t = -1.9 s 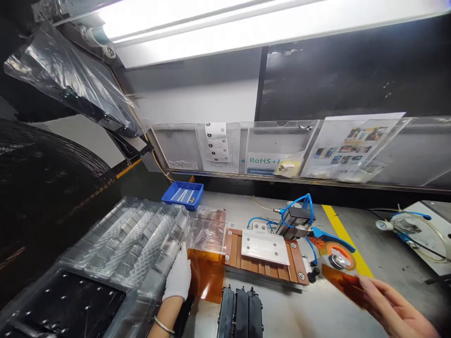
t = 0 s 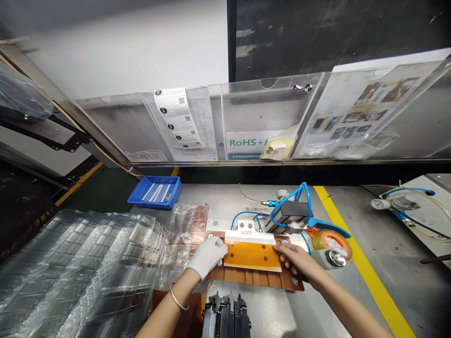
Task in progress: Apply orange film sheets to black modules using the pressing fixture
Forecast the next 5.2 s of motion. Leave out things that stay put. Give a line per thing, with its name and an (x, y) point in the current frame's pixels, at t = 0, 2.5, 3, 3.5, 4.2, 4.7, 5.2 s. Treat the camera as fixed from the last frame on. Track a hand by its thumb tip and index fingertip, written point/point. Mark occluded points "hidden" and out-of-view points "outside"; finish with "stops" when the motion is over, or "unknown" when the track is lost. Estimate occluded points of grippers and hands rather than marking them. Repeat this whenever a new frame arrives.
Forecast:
black module: (210, 319) (210, 319) (249, 245) (248, 243) outside (259, 333) (248, 329)
left hand: (223, 250)/(222, 252) (253, 284)/(255, 269) (257, 269)/(250, 243) (228, 255)/(225, 248) (198, 316)/(203, 302) outside/(231, 336) outside
right hand: (272, 244)/(283, 256) (326, 322)/(312, 303) (311, 284)/(303, 274) (282, 258)/(278, 256) outside/(285, 337) outside outside

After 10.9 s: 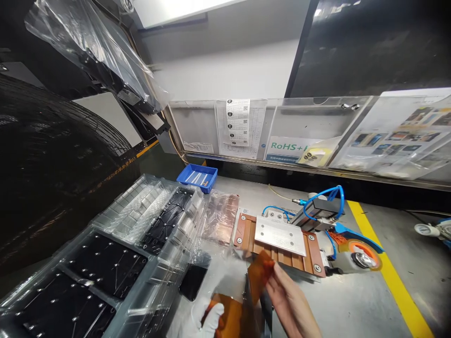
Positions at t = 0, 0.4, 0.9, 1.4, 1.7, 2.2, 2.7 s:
orange film sheet: (259, 274) (291, 262) (318, 282) (289, 327) (290, 284) (287, 247) (281, 236)
stack of orange film sheets: hidden (227, 296) (240, 278) (240, 278) (240, 278) hidden hidden
right hand: (278, 263)/(272, 260) (326, 255)/(322, 251) (326, 275)/(318, 273) (279, 296)/(276, 303) (320, 279)/(318, 297) (311, 245)/(312, 258) (300, 237)/(307, 244)

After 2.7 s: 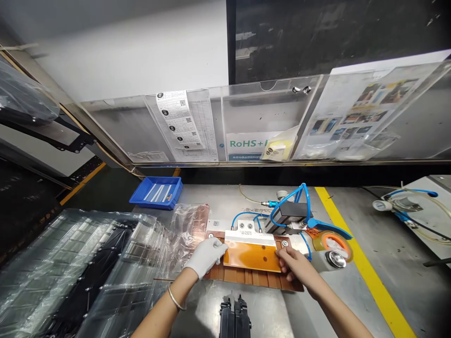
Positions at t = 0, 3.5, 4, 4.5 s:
black module: (227, 319) (227, 319) (252, 255) (249, 251)
left hand: (227, 245)/(221, 253) (250, 277)/(252, 268) (262, 278)/(260, 253) (216, 258)/(220, 245)

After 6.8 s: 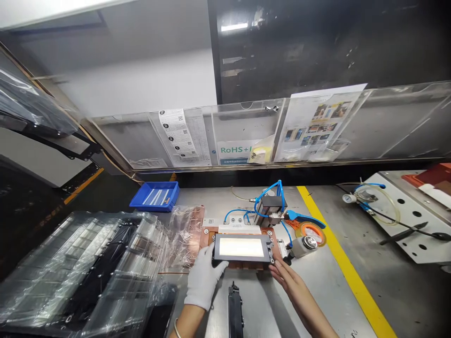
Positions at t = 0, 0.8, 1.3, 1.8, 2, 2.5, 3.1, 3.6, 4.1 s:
black module: (242, 248) (242, 241) (240, 248) (240, 297) (239, 330) (247, 319) (242, 320) (229, 325) (237, 334)
left hand: (222, 261)/(214, 242) (246, 260)/(236, 228) (225, 258)/(219, 253) unknown
right hand: (276, 261)/(268, 256) (289, 260)/(287, 258) (271, 256)/(266, 258) unknown

